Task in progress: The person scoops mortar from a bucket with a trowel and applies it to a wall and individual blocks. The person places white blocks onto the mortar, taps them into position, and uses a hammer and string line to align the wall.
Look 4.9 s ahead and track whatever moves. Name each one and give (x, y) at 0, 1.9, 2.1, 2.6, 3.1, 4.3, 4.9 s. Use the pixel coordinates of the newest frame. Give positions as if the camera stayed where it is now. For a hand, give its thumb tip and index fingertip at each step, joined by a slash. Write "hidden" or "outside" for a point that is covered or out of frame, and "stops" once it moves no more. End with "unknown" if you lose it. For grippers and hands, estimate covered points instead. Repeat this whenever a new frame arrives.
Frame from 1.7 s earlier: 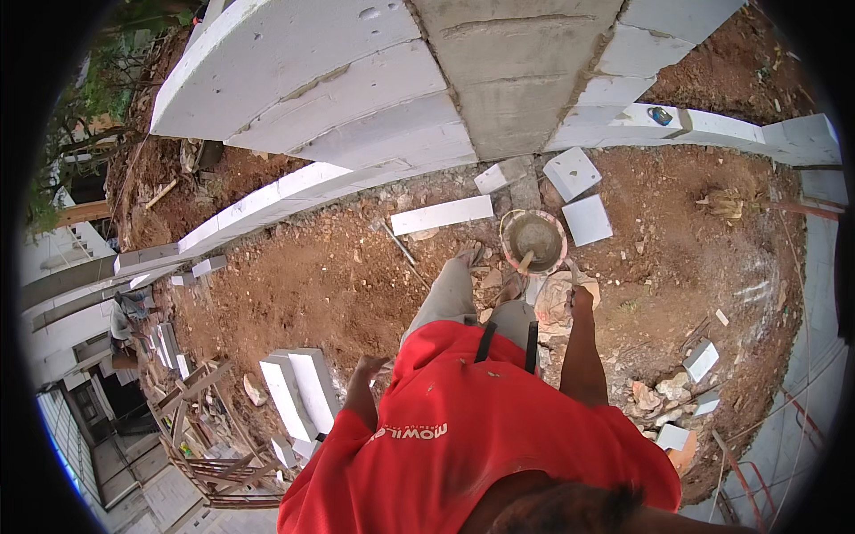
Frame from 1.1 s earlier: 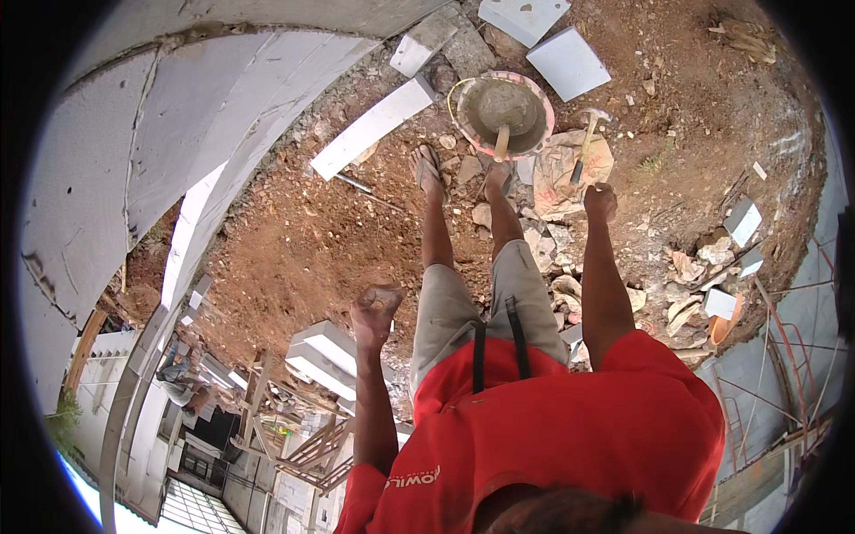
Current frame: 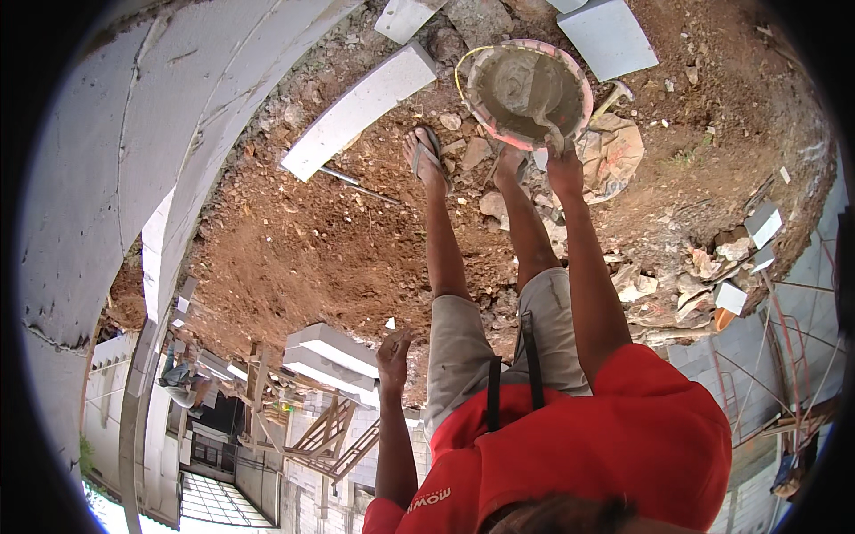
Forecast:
steel trowel with wooden handle: (544, 109) hidden hidden hidden hidden hidden (171, 83)
left hand: (408, 334)/(409, 329) (367, 334)/(373, 327) (371, 333)/(377, 330) (366, 334)/(371, 328) (373, 323)/(379, 320) (367, 315)/(374, 312) (368, 323)/(373, 318)
right hand: (548, 140)/(560, 144) (119, 240)/(104, 208) (78, 195)/(64, 172) (133, 246)/(115, 137) (57, 313)/(43, 258) unknown

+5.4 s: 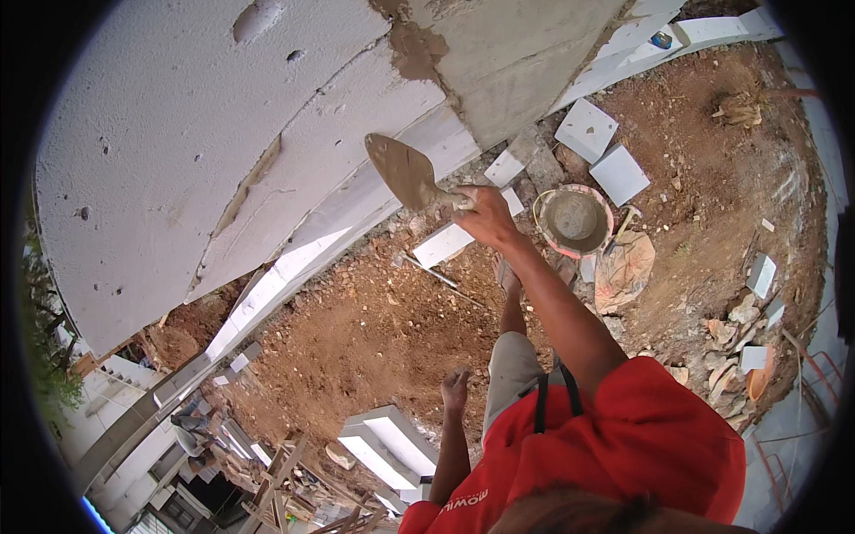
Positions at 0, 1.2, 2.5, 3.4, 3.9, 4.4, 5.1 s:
steel trowel with wooden handle: (415, 180) (420, 155) (565, 229) (558, 220) (462, 147) (448, 173) (438, 116)
left hand: (465, 370)/(468, 370) (466, 378)/(469, 377) (496, 408)/(495, 411) (493, 400)/(494, 399) (476, 380)/(477, 378) (474, 394)/(478, 394) (468, 379)/(471, 379)
right hand: (457, 211)/(452, 190) (430, 209)/(431, 188) (567, 250)/(565, 258) (557, 240)/(546, 242) (458, 201)/(467, 194) (461, 216)/(458, 203) (450, 166)/(445, 153)

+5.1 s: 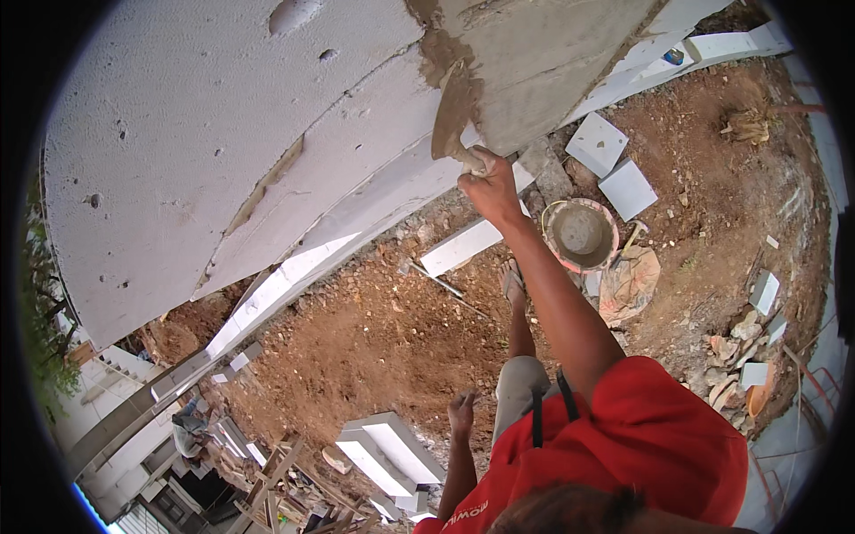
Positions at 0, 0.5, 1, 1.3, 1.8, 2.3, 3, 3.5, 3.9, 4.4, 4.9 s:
steel trowel with wooden handle: (453, 127) (451, 152) (465, 186) (472, 157) (490, 156) (467, 188) (451, 240) (476, 254) (584, 238) (579, 235) (589, 230)
left hand: (471, 390)/(474, 390) (473, 395)/(477, 394) (471, 397)/(476, 398) (466, 402)/(470, 403) (467, 406)/(470, 406) (466, 411)/(469, 411) (469, 408)/(471, 407) (481, 396)/(481, 402) (508, 408)/(506, 417) (526, 425)/(526, 423) (544, 420)/(543, 416)
right hand: (463, 178)/(459, 165) (479, 192)/(470, 173) (500, 214)/(493, 191) (466, 193)/(461, 181) (504, 193)/(501, 177) (468, 229)/(468, 228) (456, 273)/(455, 269) (486, 277)/(490, 279) (572, 248)/(576, 243) (578, 224)/(590, 224) (558, 197)/(571, 191)

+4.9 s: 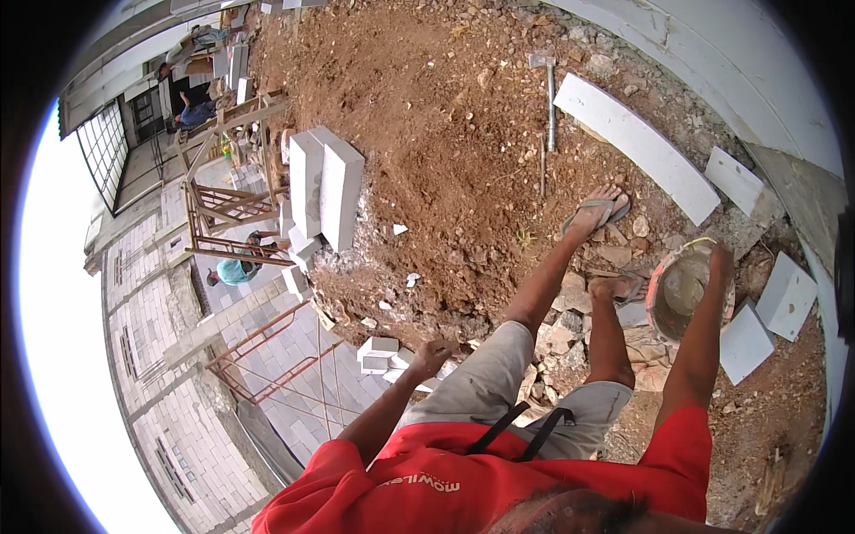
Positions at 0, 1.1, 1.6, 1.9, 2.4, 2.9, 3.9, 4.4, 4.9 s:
steel trowel with wooden handle: (687, 290) hidden hidden hidden outside (219, 2) outside outside outside
pink mortar bucket: (688, 294) (739, 279) (598, 125) (476, 58) (291, 1) (213, 11) outside outside outside
left hand: (451, 351)/(455, 343) (445, 195)/(448, 201) (305, 144)/(308, 137) (293, 157)/(294, 152) (353, 197)/(357, 199) (243, 88)/(243, 90) (183, 36)/(191, 33) (145, 37)/(149, 30) (148, 37)/(152, 30)
right hand: (714, 239)/(722, 252) (769, 324)/(772, 317) (664, 118)/(651, 119) (476, 5)/(470, 13) outside outside outside outside outside

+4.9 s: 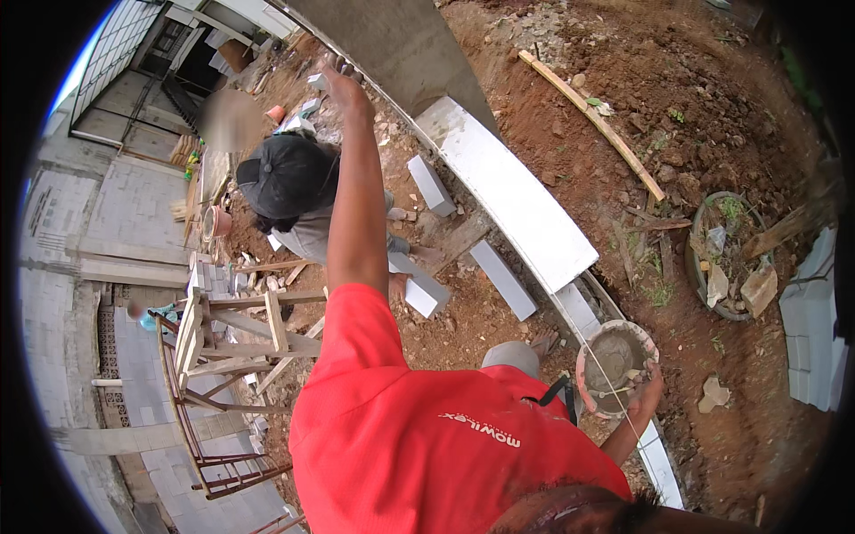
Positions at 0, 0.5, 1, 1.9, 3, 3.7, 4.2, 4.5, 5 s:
pink mortar bucket: (617, 368) (618, 353) (617, 357) (611, 355) (606, 338) stops
left hand: (318, 64)/(338, 49) (337, 57)/(349, 57) (350, 63)/(363, 62) (451, 269)/(446, 260) (535, 360)/(543, 353) (655, 487)/(659, 482) outside unknown
right hand: (652, 359)/(650, 359) (648, 346)/(646, 345) (647, 346)/(643, 344) (624, 344)/(621, 343) (638, 456)/(630, 453) (557, 509)/(563, 507) outside outside outside

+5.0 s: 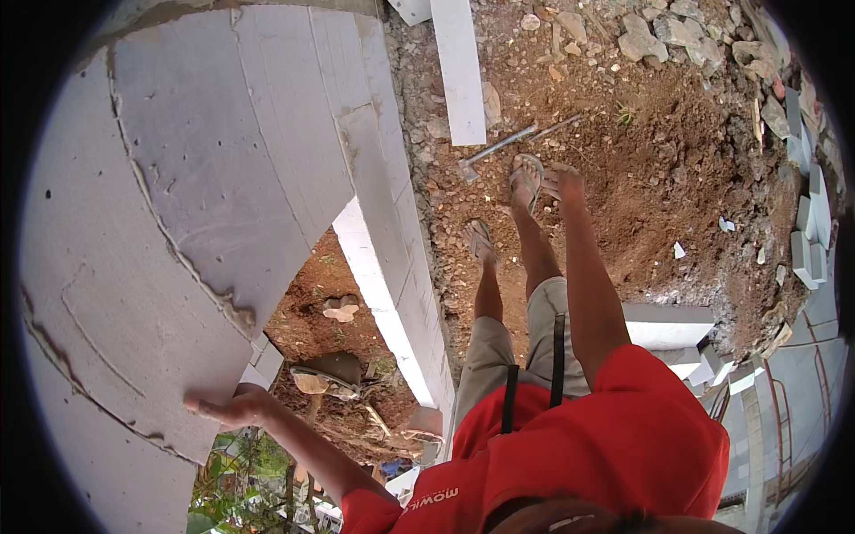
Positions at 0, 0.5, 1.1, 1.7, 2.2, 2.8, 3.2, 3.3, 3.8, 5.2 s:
hammer with silver metal handle: (496, 147) (504, 149) (494, 155) (518, 208) (493, 190) (433, 351) (412, 404) (418, 412) (467, 431) hidden
left hand: (192, 404)/(186, 383) (163, 391)/(149, 391) (170, 422)/(157, 418) (224, 371)/(212, 363) (393, 531)/(398, 515) outside outside (445, 515)/(447, 513) (524, 441)/(525, 440) (493, 477)/(492, 477)
right hand: (557, 172)/(552, 164) (527, 131)/(541, 127) (523, 140)/(535, 132) (533, 233)/(540, 235) (536, 197)/(537, 197) (398, 339)/(399, 334) (407, 407)/(403, 401) (409, 416)/(405, 412) (461, 439)/(453, 430) (466, 436)/(467, 434)

